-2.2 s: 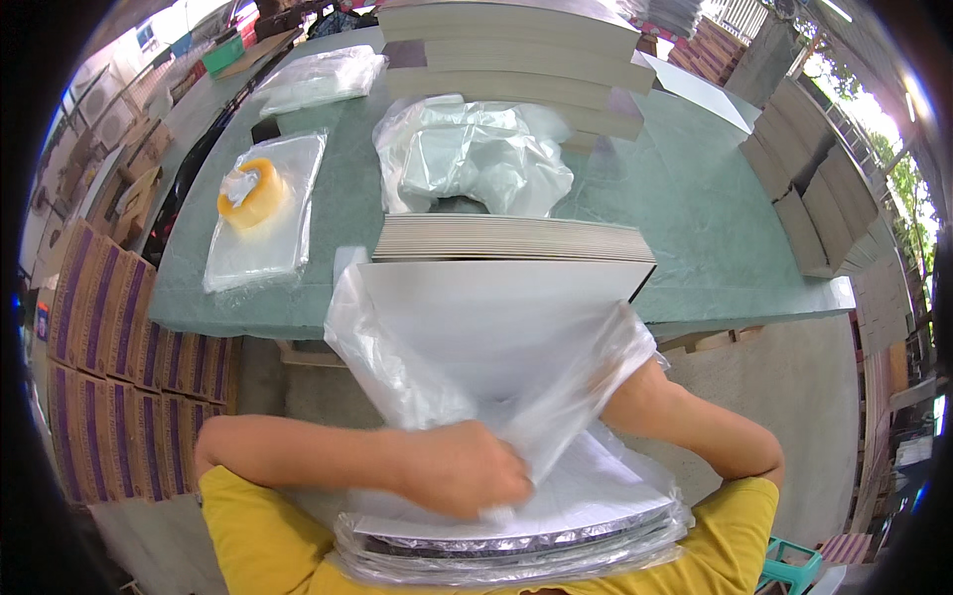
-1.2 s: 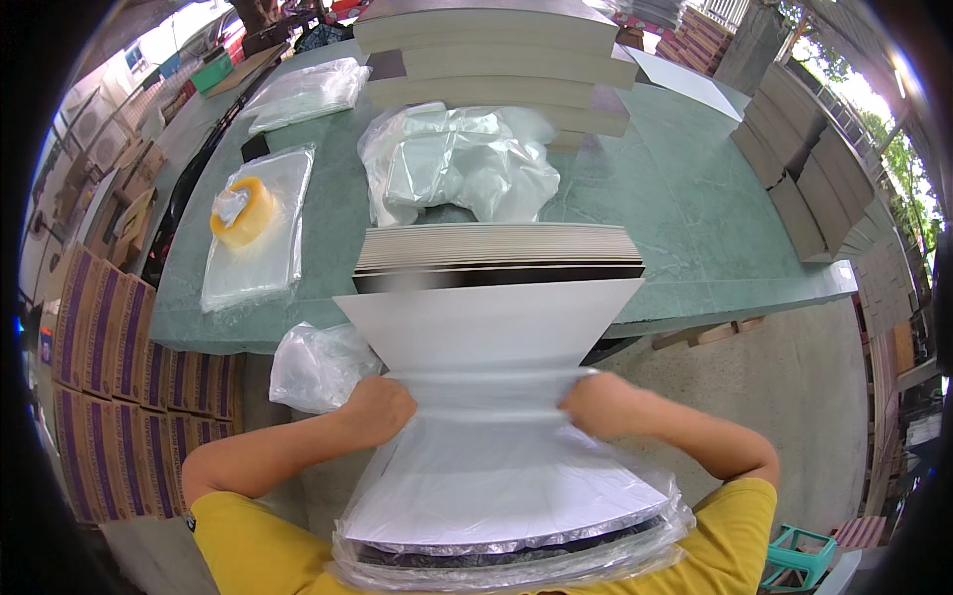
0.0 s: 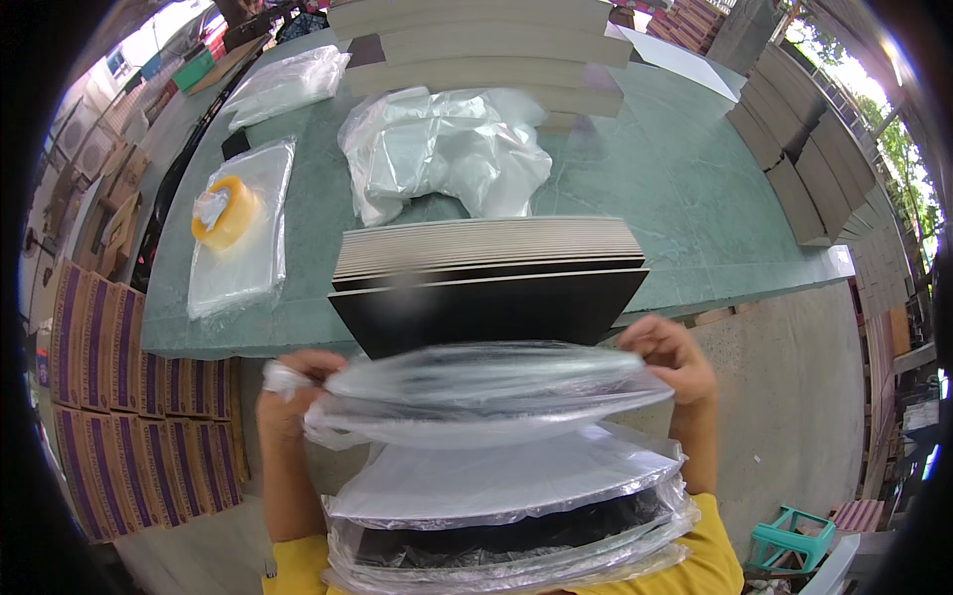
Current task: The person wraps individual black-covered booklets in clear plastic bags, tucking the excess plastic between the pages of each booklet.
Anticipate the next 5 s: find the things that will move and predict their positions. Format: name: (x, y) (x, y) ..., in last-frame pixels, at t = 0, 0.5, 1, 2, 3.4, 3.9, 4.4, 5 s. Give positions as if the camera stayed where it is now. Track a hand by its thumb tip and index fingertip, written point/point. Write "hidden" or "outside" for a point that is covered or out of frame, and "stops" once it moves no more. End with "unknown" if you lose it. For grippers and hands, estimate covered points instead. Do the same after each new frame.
black and white booklet: (491, 390) (501, 464) (503, 478) (505, 494) stops
clear plastic bag: (491, 390) (500, 472) (502, 486) (508, 501) stops
clear plastic bag: hidden hidden hidden (491, 367) (483, 385) (470, 394) (461, 381) (461, 372)
bunch of clear plastic bags: (298, 390) (370, 388) (372, 395) (447, 325) (456, 387) (444, 402) (418, 374) (440, 368)
left hand: (323, 397)/(334, 360) (411, 399)/(410, 398) (436, 478)/(454, 463) (493, 405)/(477, 353) (418, 370)/(410, 362) (419, 378)/(411, 366) (368, 347)/(363, 350) (386, 368)/(382, 347)
right hand: (640, 375)/(622, 336) (562, 382)/(562, 378) (577, 475)/(530, 472) (500, 377)/(497, 354) (555, 383)/(536, 377) (548, 380)/(534, 367) (541, 361)/(539, 367) (535, 409)/(532, 403)

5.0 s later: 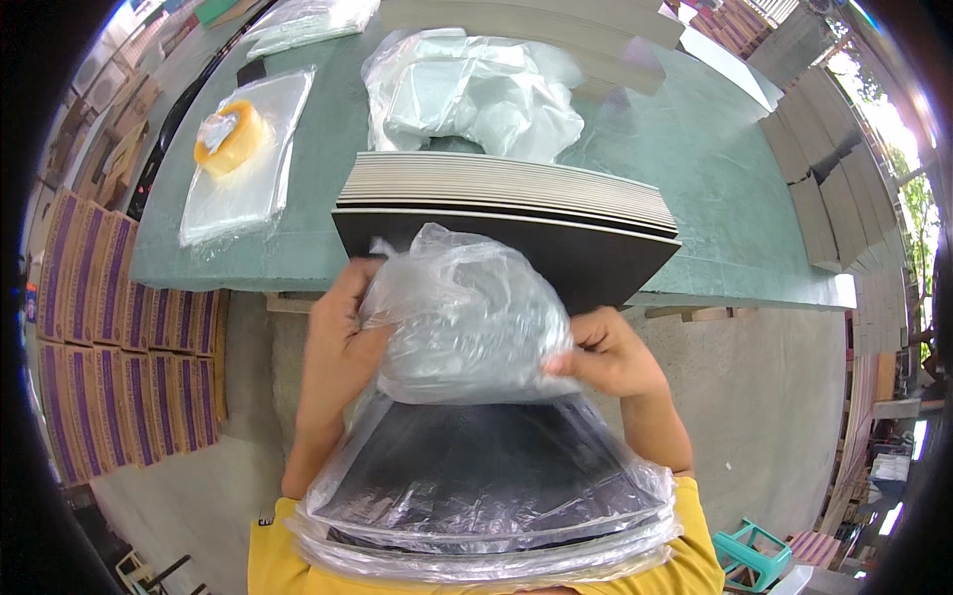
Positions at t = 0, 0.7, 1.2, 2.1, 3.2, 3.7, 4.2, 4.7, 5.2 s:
clear plastic bag: (469, 320) (487, 324) (545, 298) (569, 294) (555, 300) (555, 296) (559, 300) (541, 306) (652, 358)
bunch of clear plastic bags: (447, 312) (433, 285) (321, 323) (393, 307) (388, 319) (383, 316) (386, 318) (423, 340) (474, 313)
left hand: (389, 306)/(388, 282) (489, 364)/(465, 353) (222, 306)/(224, 291) (525, 346)/(515, 339) (512, 351)/(497, 338) (508, 343)/(493, 332) (524, 367)/(509, 348) (469, 332)/(467, 329) (549, 409)/(566, 371)
right hand: (542, 371)/(537, 365) (545, 292)/(531, 325) (635, 317)/(624, 324) (560, 316)/(544, 308) (558, 315)/(547, 322) (559, 324)/(555, 328) (524, 342)/(541, 364) (602, 315)/(578, 335) (670, 398)/(703, 306)

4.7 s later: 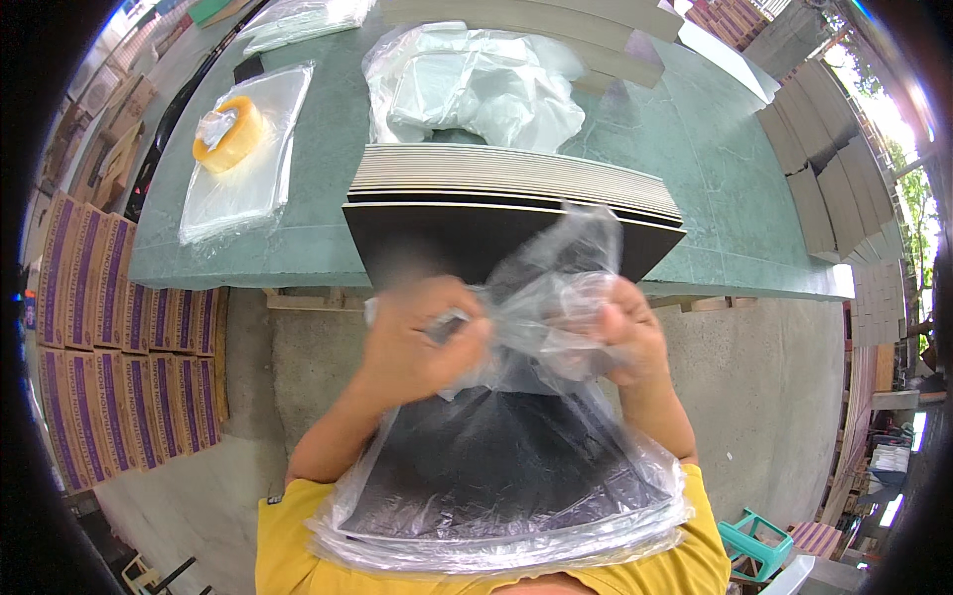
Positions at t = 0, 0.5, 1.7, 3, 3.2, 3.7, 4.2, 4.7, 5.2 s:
black and white booklet: (484, 245) (484, 245) (484, 245) (484, 245) (484, 245) (484, 245) (484, 245) (502, 258) (506, 330)
clear plastic bag: (551, 297) (660, 347) (591, 312) (594, 355) (510, 321) (468, 304) (517, 305) (512, 310) (511, 335)
bunch of clear plastic bags: (432, 335) (484, 306) (512, 379) (424, 338) (361, 294) (338, 361) (389, 318) (382, 316) (362, 339)
left hand: (478, 325)/(476, 323) (561, 400)/(577, 362) (544, 264)/(550, 276) (458, 483)/(470, 468) (383, 364)/(383, 356) (264, 320)/(272, 329) (343, 268)/(363, 214) (343, 291)/(353, 228) (335, 310)/(332, 279)
right hand: (613, 306)/(588, 326) (685, 387)/(715, 296) (621, 235)/(585, 242) (641, 332)/(633, 318) (628, 366)/(618, 360) (685, 292)/(690, 255) (699, 312)/(698, 240) (701, 310)/(690, 244) (700, 341)/(704, 320)

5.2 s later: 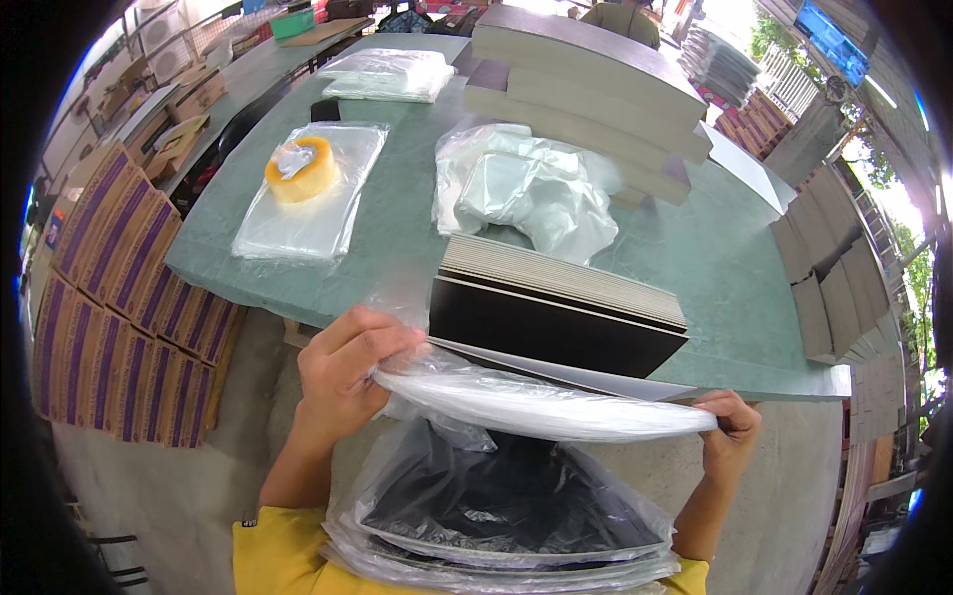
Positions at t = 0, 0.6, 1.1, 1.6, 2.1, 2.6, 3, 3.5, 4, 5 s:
black and white booklet: (543, 399) (532, 429) (512, 463) (528, 446) (508, 495) (518, 511) stops
clear plastic bag: (543, 405) (532, 435) (512, 466) (530, 449) (509, 499) (517, 516) stops
clear plastic bag: hidden hidden hidden hidden hidden (556, 387) (539, 383) (528, 387) (533, 387) (455, 350)
bunch of clear plastic bags: (424, 387) (379, 406) (391, 396) (406, 384) (426, 386) (454, 389) (502, 397) (489, 390) (393, 366) (375, 362)
left hand: (402, 359)/(414, 334) (391, 408)/(408, 398) (436, 410)/(432, 411) (408, 417)/(424, 418) (514, 448)/(522, 437) (563, 413)/(558, 351) (531, 361)/(541, 307) (523, 352)/(519, 312) (355, 337)/(371, 342) (323, 305)/(319, 308)
right hand: (691, 428)/(696, 411) (606, 435)/(601, 429) (560, 442)/(556, 439) (678, 491)/(621, 492) (519, 463)/(511, 444) (579, 401)/(589, 390) (565, 417)/(550, 389) (566, 395)/(562, 390) (690, 380)/(673, 370) (599, 351)/(579, 384)

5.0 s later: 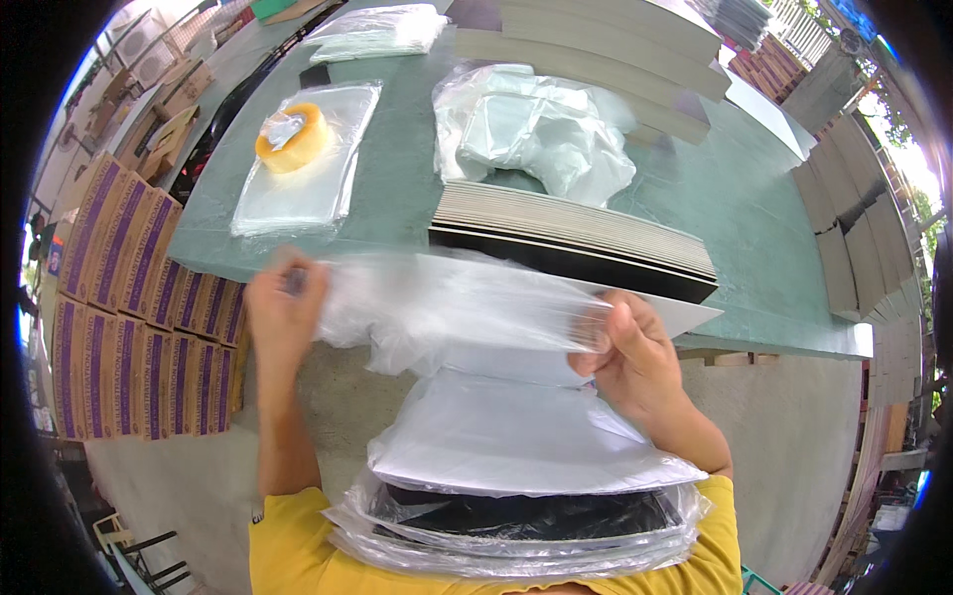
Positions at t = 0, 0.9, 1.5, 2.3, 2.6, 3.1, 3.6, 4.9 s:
black and white booklet: (551, 320) (551, 320) (551, 320) (551, 320) (551, 320) (551, 320) (551, 320) (543, 411)
clear plastic bag: (462, 309) (531, 395) (558, 440) (481, 390) (449, 386) (455, 372) (476, 368) (543, 415)
bunch of clear plastic bags: (380, 327) (407, 277) (402, 292) (372, 317) (353, 303) (357, 290) (365, 281) (392, 315)
left hand: (320, 273)/(316, 276) (516, 384)/(513, 376) (429, 399)/(443, 392) (390, 422)/(393, 409) (362, 405)/(350, 393) (351, 390)/(348, 382) (369, 381)/(367, 376) (402, 358)/(417, 341)
right hand: (625, 304)/(604, 342) (531, 476)/(507, 426) (639, 438)/(605, 432) (548, 422)/(549, 412) (532, 425)/(529, 415) (536, 416)/(535, 406) (551, 407)/(554, 400) (636, 387)/(632, 374)

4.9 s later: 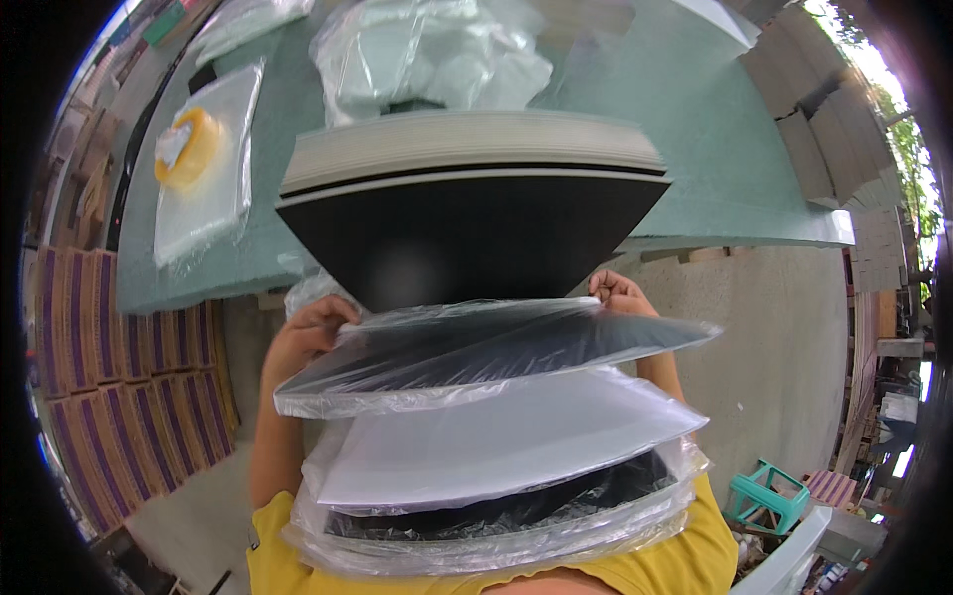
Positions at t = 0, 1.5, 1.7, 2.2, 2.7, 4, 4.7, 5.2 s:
stack of plastic-wrapped booklets: (499, 494) (501, 318) (502, 323) (494, 254) (495, 412) (444, 277) (501, 382) (502, 466)
black and white booklet: (499, 357) (492, 229) (491, 235) (499, 156) (522, 331) (471, 198) (506, 311) (500, 431)
clear plastic bag: (499, 361) (489, 226) (488, 231) (497, 154) (522, 338) (466, 197) (506, 311) (504, 452)
bunch of clear plastic bags: (313, 295) hidden hidden hidden (349, 302) (338, 330) (310, 346) (286, 360)
left hand: (334, 337)/(346, 314) (406, 362)/(398, 346) (401, 360)/(393, 345) (400, 356)/(390, 330) (416, 362)/(402, 331) (419, 347)/(398, 320) (337, 359)/(320, 352) (288, 345)/(293, 325)
right hand: (601, 308)/(594, 294) (580, 331)/(580, 319) (594, 335)/(591, 325) (538, 346)/(539, 336) (705, 330)/(699, 287) (636, 312)/(670, 233) (538, 342)/(544, 332) (544, 332)/(540, 322)

